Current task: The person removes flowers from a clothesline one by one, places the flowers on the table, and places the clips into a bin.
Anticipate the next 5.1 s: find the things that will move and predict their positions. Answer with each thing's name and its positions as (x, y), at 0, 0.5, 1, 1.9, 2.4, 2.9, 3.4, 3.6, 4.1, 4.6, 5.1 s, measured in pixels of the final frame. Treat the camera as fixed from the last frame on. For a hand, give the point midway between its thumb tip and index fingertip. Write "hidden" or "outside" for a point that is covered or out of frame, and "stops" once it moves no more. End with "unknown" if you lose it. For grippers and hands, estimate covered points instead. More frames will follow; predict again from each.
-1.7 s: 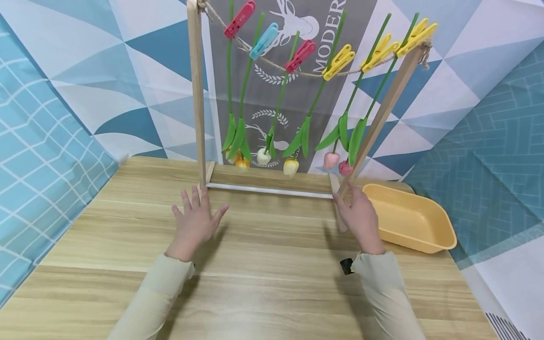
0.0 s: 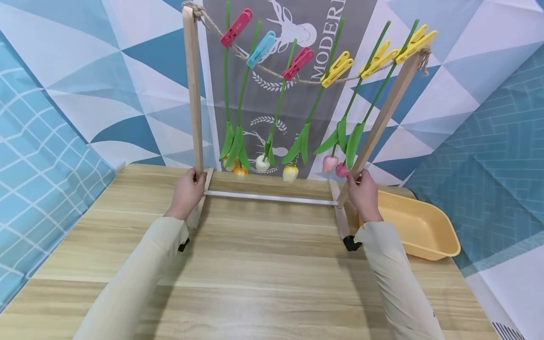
right hand: (350, 172) (351, 174) (351, 176) (354, 176) (355, 178) (355, 180) (354, 182) (355, 182) (355, 183) (356, 182) (354, 193)

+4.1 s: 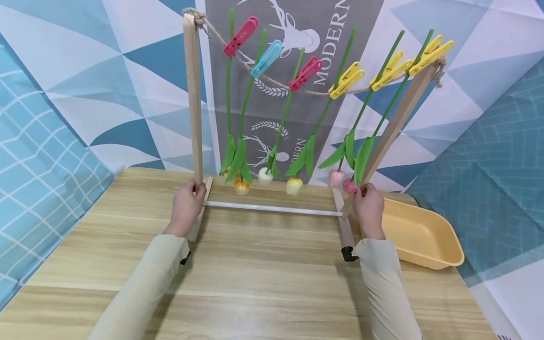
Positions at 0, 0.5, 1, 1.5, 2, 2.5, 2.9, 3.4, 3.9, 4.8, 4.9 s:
left hand: (196, 188) (192, 181) (194, 191) (199, 182) (206, 170) (213, 155) (215, 144) (217, 126) (219, 114) (225, 88) (226, 86)
right hand: (357, 190) (359, 189) (356, 200) (341, 194) (314, 178) (290, 157) (274, 141) (256, 115) (245, 76) (244, 16) (243, 14)

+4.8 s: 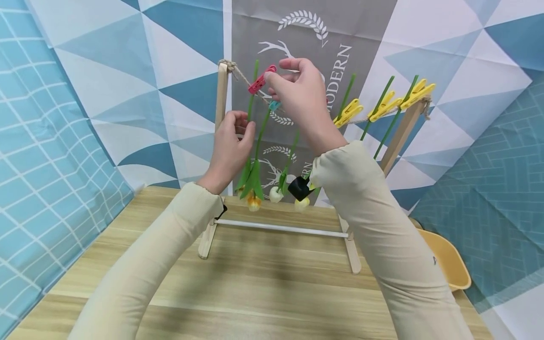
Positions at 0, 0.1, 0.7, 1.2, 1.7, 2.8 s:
pale yellow tulip: (247, 146) (247, 146) (248, 147) (246, 147) (243, 148) (233, 153)

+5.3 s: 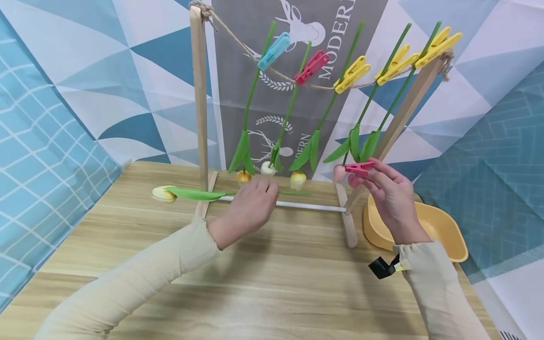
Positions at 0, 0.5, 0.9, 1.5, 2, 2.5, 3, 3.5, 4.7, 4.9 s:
red clothespin: (360, 168) (377, 179) (387, 189) (392, 199) (393, 201) (394, 203) (390, 206) (385, 209) (379, 211) (379, 212)
pale yellow tulip: (231, 195) (239, 203) (251, 206) (263, 211) (269, 213) (271, 215) (271, 216) (270, 218) (269, 224) (269, 224)
left hand: (268, 196) (273, 206) (283, 210) (294, 216) (298, 219) (299, 220) (297, 220) (297, 222) (292, 228) (292, 228)
right hand: (365, 164) (382, 176) (391, 185) (396, 198) (398, 201) (397, 203) (394, 205) (389, 209) (379, 211) (377, 211)

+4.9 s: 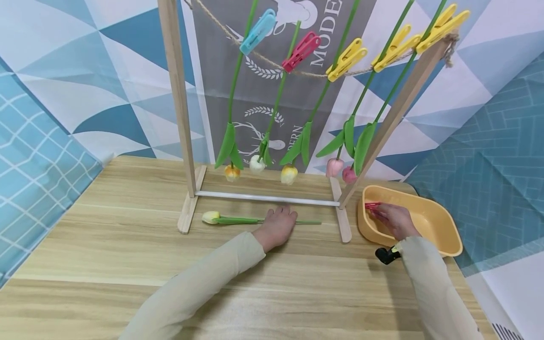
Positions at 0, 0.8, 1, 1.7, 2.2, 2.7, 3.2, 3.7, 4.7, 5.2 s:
left hand: (284, 225) (279, 224) (277, 222) (262, 222) (253, 221) (237, 217) (224, 207) (213, 199) (207, 175) (209, 164)
right hand: (372, 206) (371, 212) (372, 212) (377, 209) (370, 201) (358, 192) (335, 191) (320, 190) (301, 178) (295, 167)

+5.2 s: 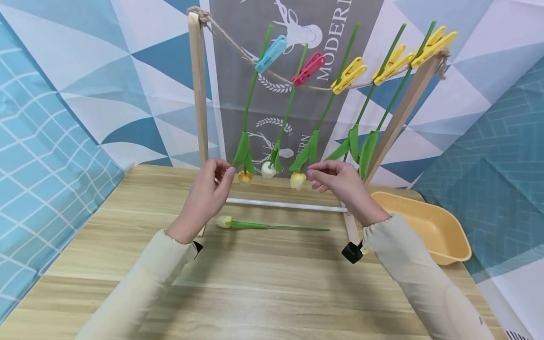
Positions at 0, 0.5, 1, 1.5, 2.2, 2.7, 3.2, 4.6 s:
left hand: (226, 170) (225, 161) (232, 151) (234, 140) (233, 129) (235, 123) (235, 112) (254, 82)
right hand: (304, 172) (299, 159) (291, 144) (288, 130) (281, 109) (274, 85) (279, 54) (274, 32)

